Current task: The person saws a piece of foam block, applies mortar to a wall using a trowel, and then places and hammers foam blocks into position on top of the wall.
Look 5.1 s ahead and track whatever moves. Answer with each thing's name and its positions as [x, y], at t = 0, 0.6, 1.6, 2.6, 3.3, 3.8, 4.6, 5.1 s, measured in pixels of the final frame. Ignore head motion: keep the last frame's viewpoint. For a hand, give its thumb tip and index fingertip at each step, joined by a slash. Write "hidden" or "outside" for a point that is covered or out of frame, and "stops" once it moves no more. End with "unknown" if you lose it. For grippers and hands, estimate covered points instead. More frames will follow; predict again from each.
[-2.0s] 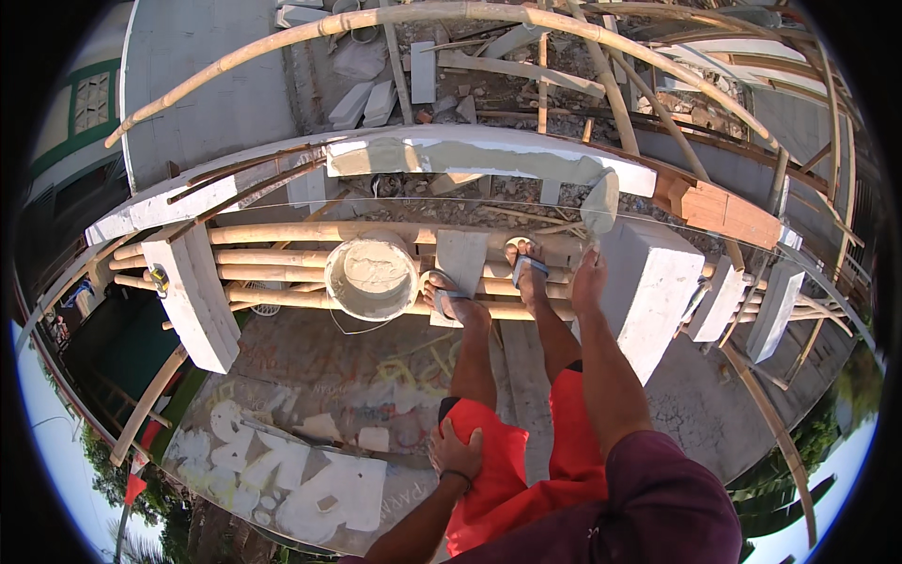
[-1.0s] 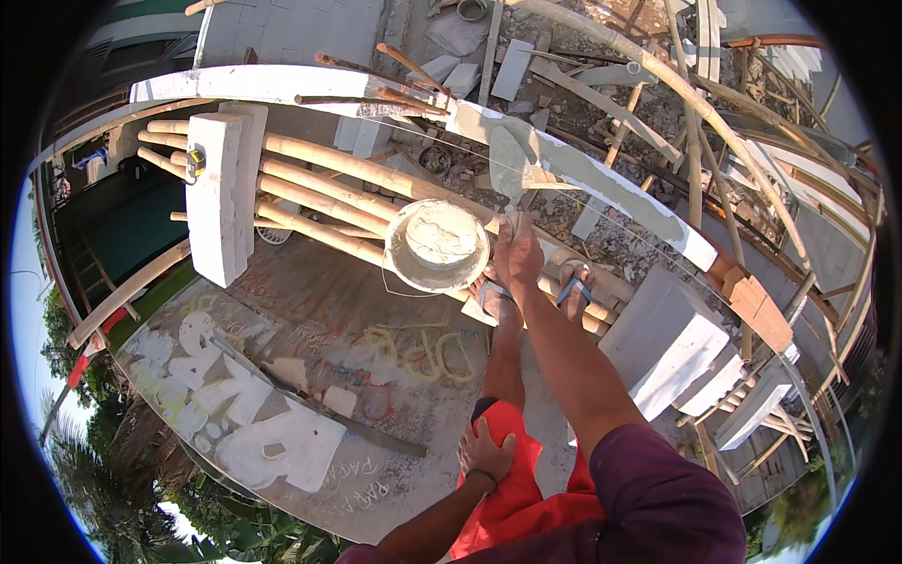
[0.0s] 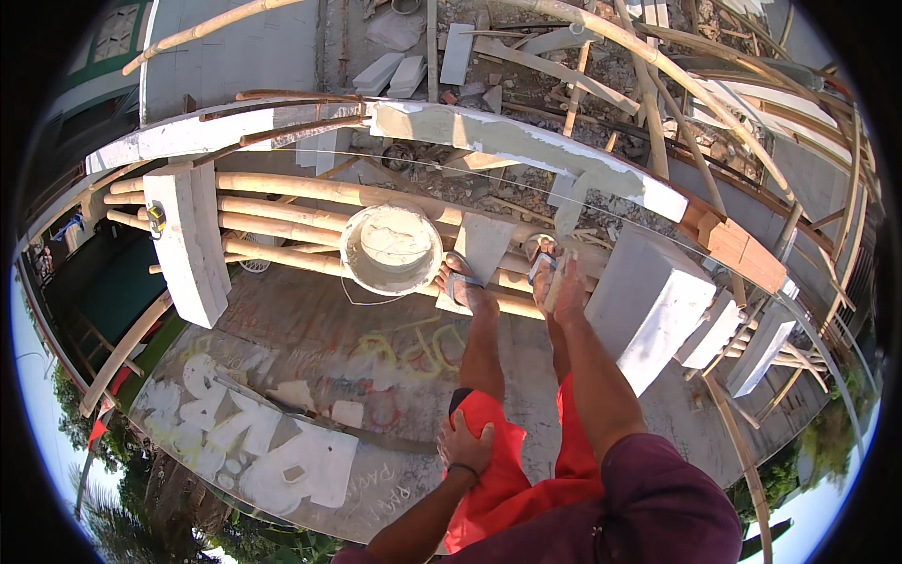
mortar trowel with wooden handle: [568, 219] [520, 230] [596, 190] [582, 182] [584, 217] [573, 178] [615, 237] [510, 180]
right hand: [570, 253]/[553, 262] [524, 259]/[543, 249] [578, 251]/[594, 238] [580, 225]/[583, 229] [593, 254]/[574, 262] [591, 220]/[583, 231] [594, 271]/[609, 271] [522, 231]/[530, 229]

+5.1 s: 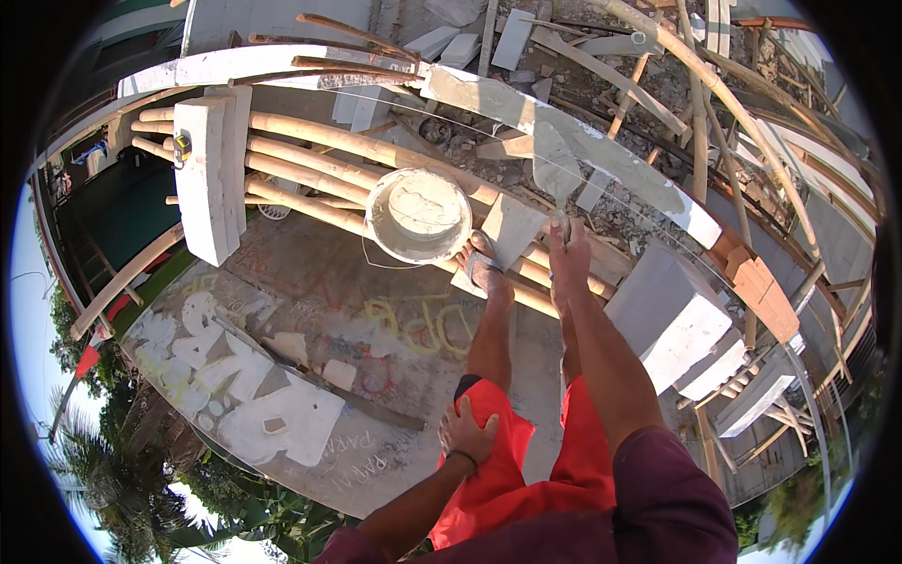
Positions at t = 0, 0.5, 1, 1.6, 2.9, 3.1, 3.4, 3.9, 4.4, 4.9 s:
mortar trowel with wooden handle: [557, 169] [526, 161] [450, 245] [439, 238] stops
large white foam block: [681, 327] [681, 327] [681, 327] [681, 327] [662, 356] [658, 357] [664, 364] [725, 422] [782, 217] [571, 119]
left hand: [495, 418]/[463, 397] [505, 419]/[473, 399] [506, 417]/[473, 399] [485, 413]/[452, 388] [654, 316]/[634, 305] [645, 309]/[622, 308] [647, 311]/[627, 309] [483, 288]/[471, 276] [389, 370]/[386, 378] [435, 436]/[433, 437]
right hand: [558, 223]/[566, 223] [530, 216]/[543, 215] [457, 276]/[460, 276] [597, 287]/[603, 291] [664, 377]/[662, 373] [633, 393]/[654, 386] [610, 408]/[634, 407] [681, 478]/[722, 469] [790, 332]/[840, 280] [636, 171]/[654, 87]

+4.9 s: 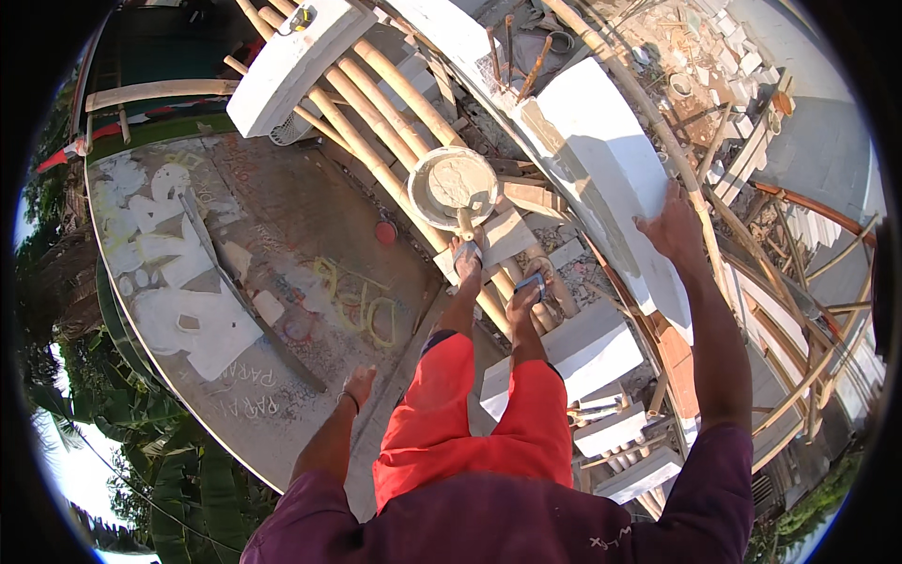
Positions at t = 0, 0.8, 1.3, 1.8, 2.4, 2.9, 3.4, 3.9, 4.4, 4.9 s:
large white foam block: [620, 176] [588, 183] [583, 181] [585, 180] [595, 180] [611, 189] [607, 190] [606, 185] [596, 187] [605, 198]
left hand: [374, 374]/[368, 377] [398, 383]/[393, 391] [397, 392]/[392, 395] [398, 385]/[394, 390] [419, 315]/[412, 313] [556, 156]/[539, 131] [542, 116]/[519, 114] [552, 107]/[533, 98] [540, 108]/[532, 101] [525, 104]/[519, 99]
right hand: [642, 219]/[671, 183] [616, 204]/[642, 171] [604, 203]/[629, 175] [610, 205]/[632, 177] [617, 211]/[643, 174] [663, 313]/[693, 298] [627, 333]/[640, 330] [641, 300]/[654, 294] [640, 308]/[651, 305] [630, 303]/[643, 295]

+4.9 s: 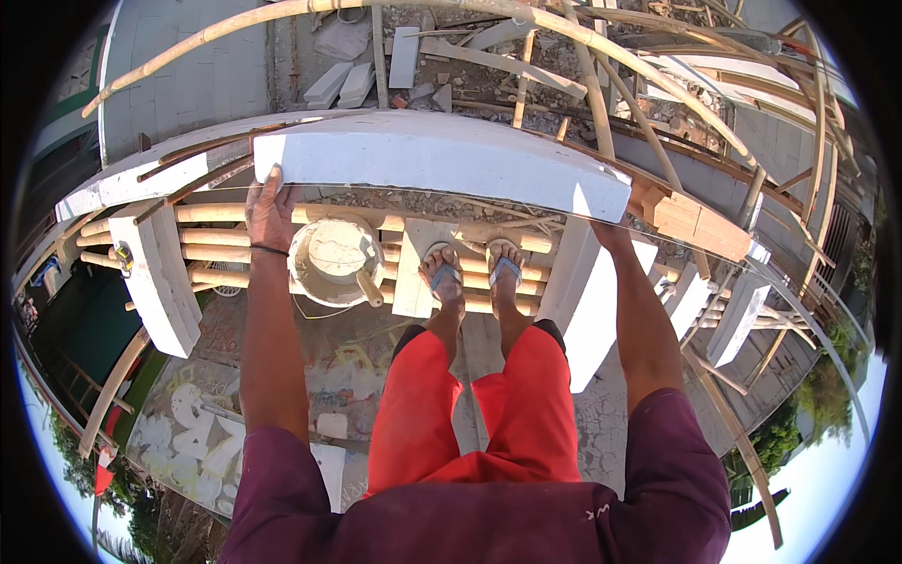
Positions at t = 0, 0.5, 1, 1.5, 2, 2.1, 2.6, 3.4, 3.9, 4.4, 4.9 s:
large white foam block: [444, 155] [471, 160] [411, 150] [393, 130] [384, 127] [392, 126] [430, 152] [426, 142] [416, 145] [416, 150] [406, 148]
claw hammer with green handle: [652, 304] [652, 304] [652, 304] [652, 304] [652, 295] [642, 295] [705, 306] [508, 179] [455, 185] [436, 180] [475, 156]
left hand: [274, 172]/[273, 167] [244, 176]/[247, 170] [227, 169]/[233, 164] [224, 173]/[229, 165] [202, 166]/[207, 158] [212, 155]/[215, 149] [242, 175]/[233, 166] [271, 159]/[271, 153] stops
right hand: [585, 209]/[592, 188] [567, 194]/[578, 163] [657, 281]/[653, 285] [633, 316]/[641, 320] [630, 300]/[636, 306] [628, 303]/[634, 310] [691, 304]/[686, 304] [551, 215]/[550, 179] [521, 210]/[505, 176] [502, 199]/[483, 168] [521, 199]/[507, 165]

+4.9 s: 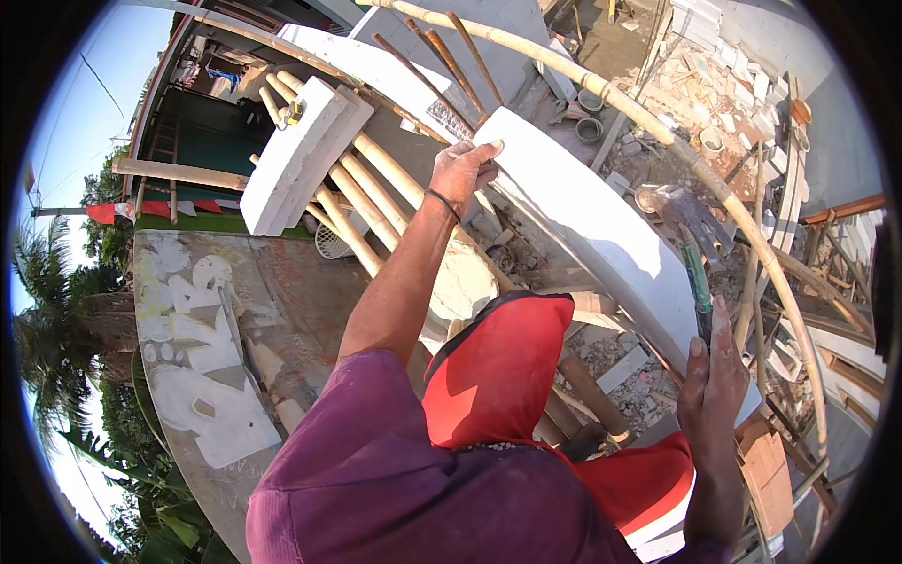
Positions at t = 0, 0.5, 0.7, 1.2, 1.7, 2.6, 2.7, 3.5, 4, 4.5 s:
large white foam block: [606, 233] [592, 237] [590, 243] [623, 251] [638, 290] [602, 278] [599, 274] [573, 257] [563, 222] [563, 222]
claw hammer with green handle: [691, 257] [651, 268] [648, 270] [704, 302] [739, 392] [785, 439] [785, 444] [761, 506] outside outside
left hand: [495, 144]/[491, 149] [499, 140]/[487, 148] [535, 183]/[526, 166] [575, 223]/[579, 195] [637, 240]/[628, 204] [669, 292]/[671, 260] [671, 294]/[672, 263] [666, 289]/[670, 255] [668, 372]/[694, 318] [593, 474]/[598, 438]
right hand: [687, 340]/[705, 290] [682, 336]/[687, 291] [680, 339]/[685, 294] [699, 381]/[721, 336] [666, 442]/[704, 402] [683, 462]/[724, 435] [684, 465]/[724, 441] [670, 508]/[683, 509] outside [602, 546]/[602, 554]

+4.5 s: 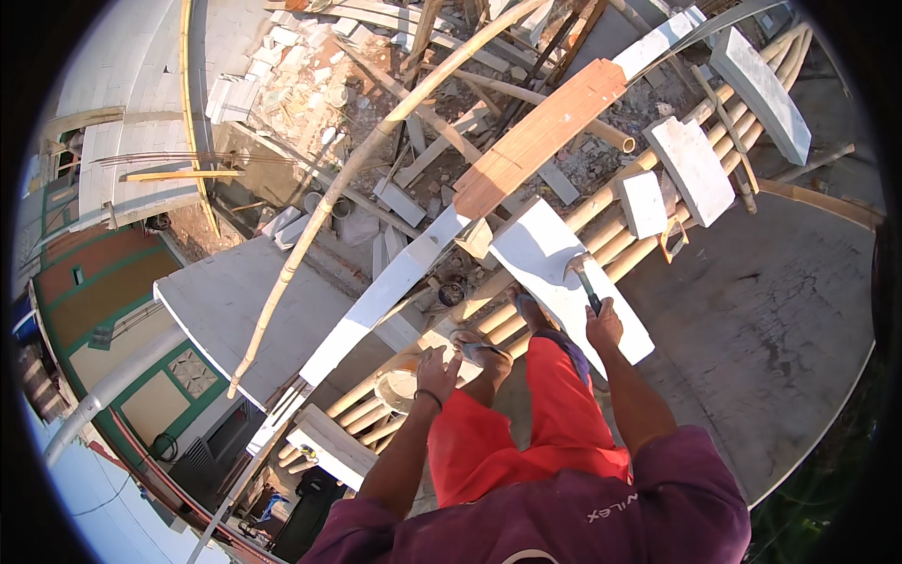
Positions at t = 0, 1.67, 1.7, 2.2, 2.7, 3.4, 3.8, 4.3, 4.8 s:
thin metal wire piece: [513, 161] [513, 161] [513, 161] [513, 161] [522, 173] [611, 239] [623, 260] [669, 157] [628, 78]
left hand: [458, 358]/[444, 348] [481, 141]/[465, 158] [481, 142]/[466, 157] [493, 147]/[469, 155] [492, 152]/[467, 160] [496, 152]/[475, 166] [495, 155]/[471, 168] stops
right hand: [588, 308]/[604, 304] [578, 301]/[606, 279] [578, 301]/[605, 279] [569, 275]/[588, 262] [516, 176]/[520, 161] [600, 238]/[603, 235] [620, 262]/[619, 259] [662, 158]/[661, 153] [626, 90]/[631, 82]

